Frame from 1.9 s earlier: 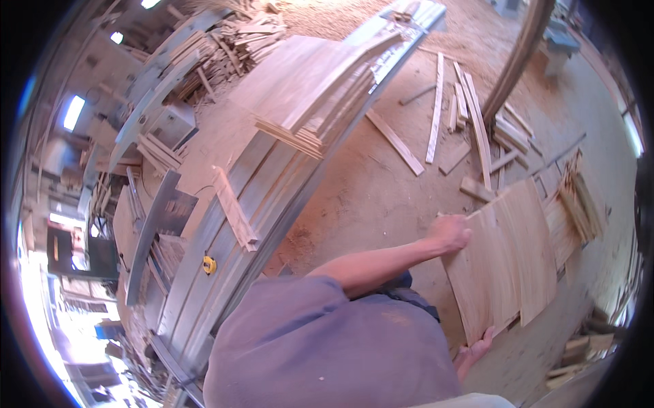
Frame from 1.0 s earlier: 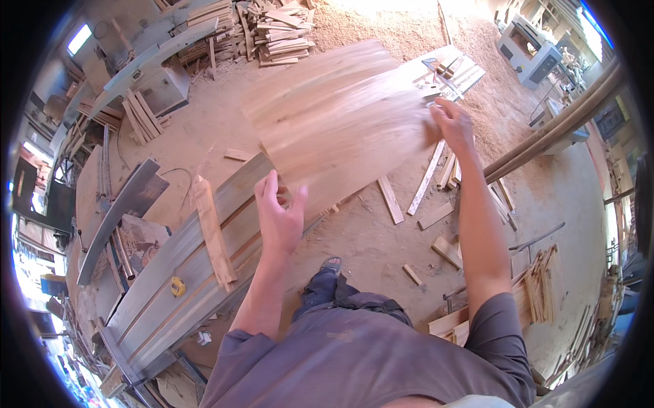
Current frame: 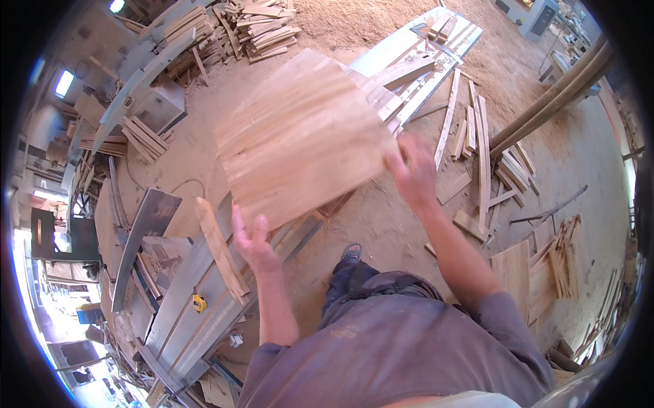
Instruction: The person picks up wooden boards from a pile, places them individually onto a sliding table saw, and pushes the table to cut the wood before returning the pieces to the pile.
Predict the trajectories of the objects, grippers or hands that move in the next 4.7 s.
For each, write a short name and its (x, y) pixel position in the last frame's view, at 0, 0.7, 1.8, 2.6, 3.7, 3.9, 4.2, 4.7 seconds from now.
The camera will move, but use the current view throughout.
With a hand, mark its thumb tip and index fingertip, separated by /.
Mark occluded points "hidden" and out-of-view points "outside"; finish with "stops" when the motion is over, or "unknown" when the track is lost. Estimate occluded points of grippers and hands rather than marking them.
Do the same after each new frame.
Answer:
squarish pale wooden panel: (301, 143) (319, 145) (333, 105) (333, 105) hidden hidden hidden hidden
wooden panel with stepped ends: hidden hidden (580, 264) (580, 264) (575, 271) (560, 275) (550, 280) (547, 320)
left hand: (259, 214)/(237, 201) (227, 118)/(202, 114) (298, 208)/(279, 185) (536, 280)/(541, 265) (555, 278)/(559, 272) (539, 284)/(546, 279) (529, 276)/(531, 264) (536, 295)/(536, 293)
right hand: (393, 150)/(399, 144) (348, 217)/(348, 210) (408, 242)/(406, 244) (460, 340)/(459, 338) (519, 315)/(515, 312) (548, 300)/(545, 292) (535, 297)/(532, 291) (526, 337)/(528, 331)

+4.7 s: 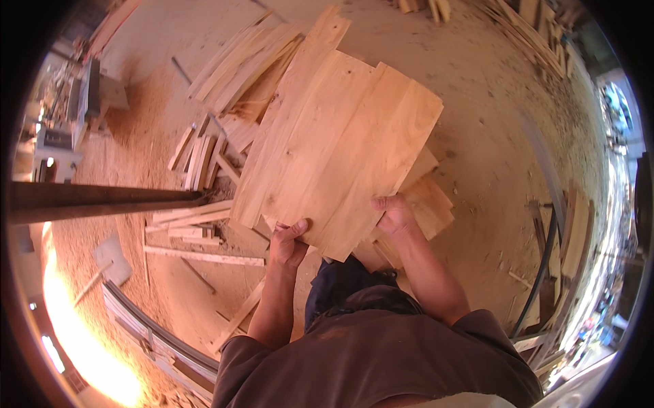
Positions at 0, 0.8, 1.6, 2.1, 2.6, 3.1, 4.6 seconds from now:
wooden panel with stepped ends: (337, 145) (514, 321) (500, 372) (495, 387) (487, 386) (522, 372) (575, 234)
left hand: (305, 220)/(303, 202) (535, 311)/(537, 314) (535, 350)/(539, 354) (522, 373)/(525, 375) (520, 373)/(522, 374) (522, 369)/(524, 365) (448, 324)/(435, 315)
right hand: (374, 202)/(364, 174) (561, 312)/(571, 298) (514, 378)/(525, 375) (498, 396)/(509, 393) (496, 391)/(506, 387) (500, 389)/(505, 379) (520, 277)/(519, 273)

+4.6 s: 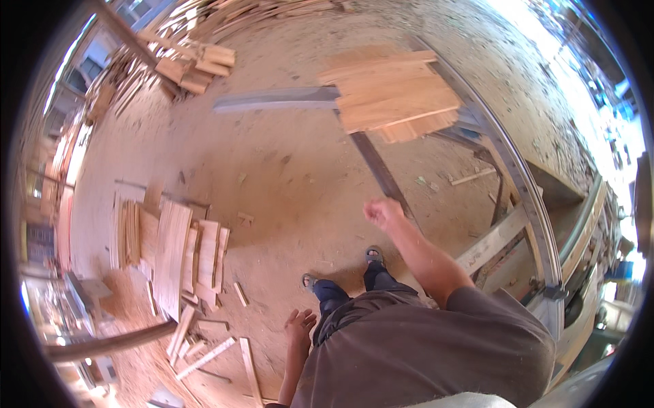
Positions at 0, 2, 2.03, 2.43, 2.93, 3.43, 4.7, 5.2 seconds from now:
wooden panel with dark grain marks: (119, 233) (106, 236) (106, 236) (99, 240) (129, 271) (168, 238) (407, 91) (407, 91)
left hand: (303, 313)/(298, 309) (127, 259)/(124, 254) (127, 260)/(125, 255) (112, 259)/(112, 254) (124, 308)/(122, 305) (145, 282)/(147, 276) (180, 274)/(185, 269) (139, 269)/(132, 268)
right hand: (371, 203)/(370, 199) (232, 276)/(238, 272) (230, 272)/(237, 269) (183, 256)/(184, 255) (150, 266)/(154, 270) (176, 254)/(178, 246) (277, 233)/(276, 231) (287, 258)/(288, 256)

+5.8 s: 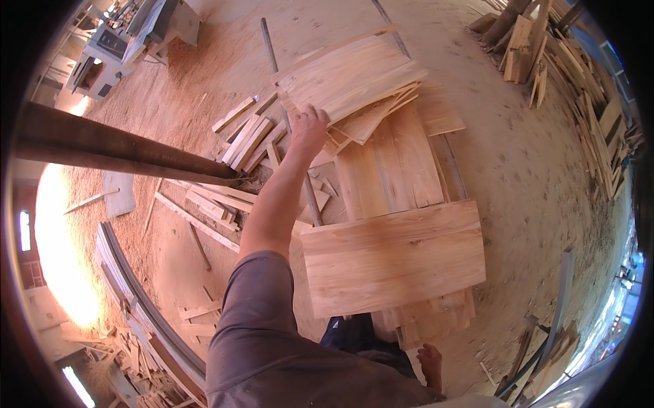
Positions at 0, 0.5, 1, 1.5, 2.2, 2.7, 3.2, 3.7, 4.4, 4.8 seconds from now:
wooden panel with one long protruding strip: (349, 78) (373, 129) (380, 255) (423, 294) (469, 356) outside outside outside outside outside
left hand: (318, 128)/(317, 113) (359, 197)/(354, 187) (298, 294)/(309, 286) (349, 325)/(354, 314) (411, 336)/(424, 318) (461, 399)/(470, 389) outside outside outside outside
right hand: (420, 352)/(423, 344) (401, 240)/(396, 231) (404, 275)/(397, 258) (431, 329)/(431, 307) (440, 379)/(448, 358) outside outside outside outside outside

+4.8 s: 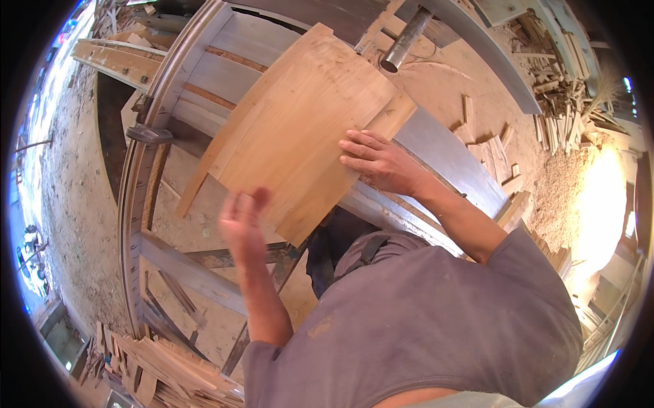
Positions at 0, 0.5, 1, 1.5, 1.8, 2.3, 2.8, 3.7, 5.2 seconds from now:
wooden panel with one long protruding strip: (305, 135) (307, 134) (281, 116) (292, 124) (285, 116) (250, 109) (241, 104) (240, 99) (233, 92)
metal sliding saw table with fence: (414, 163) (414, 163) (414, 163) (414, 163) (414, 163) (414, 163) (414, 163) (414, 163) (326, 142)
left hand: (257, 198)/(253, 186) (212, 170)/(203, 162) (253, 238)/(254, 246) (280, 198)/(272, 198) (166, 133)/(144, 143) (144, 131)/(149, 143) (199, 157)/(197, 160) (191, 161)/(194, 172) (114, 153)/(120, 159)
right hand: (365, 172)/(347, 160) (350, 208)/(339, 175) (329, 172)/(293, 137) (367, 182)/(355, 153) (345, 166)/(316, 138) (303, 151)/(274, 124) (285, 143)/(261, 113) (265, 112)/(253, 83) (252, 113)/(246, 82)

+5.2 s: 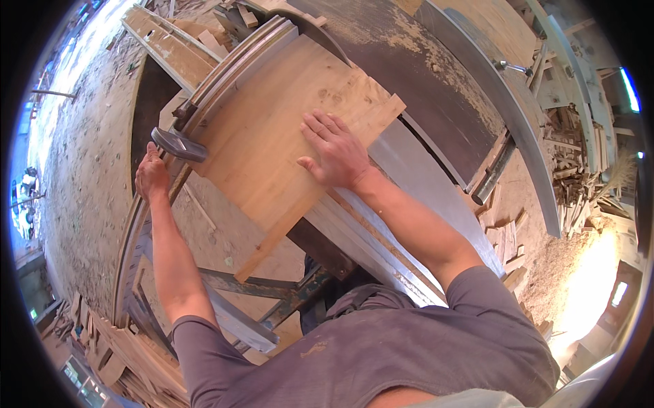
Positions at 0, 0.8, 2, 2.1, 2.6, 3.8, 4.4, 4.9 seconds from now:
wooden panel with one long protruding strip: (291, 133) (282, 141) (284, 138) (291, 134) (290, 140) (282, 120) (285, 123) (273, 126)
metal sliding saw table with fence: (363, 204) (348, 226) (336, 212) (370, 200) (362, 204) (349, 185) (352, 204) (344, 217)
left hand: (150, 143)/(153, 151) (148, 137)/(151, 141) (176, 150)/(163, 148) (193, 165)/(173, 165) (253, 177)/(252, 191) (151, 137)/(153, 149) (145, 137)/(147, 148) (139, 138)/(143, 144)
right hand: (305, 160)/(307, 127) (310, 148)/(309, 115) (316, 145)/(312, 118) (318, 144)/(314, 117) (319, 144)/(316, 121) (298, 145)/(297, 123) (296, 147)/(296, 123) (290, 139)/(289, 115)

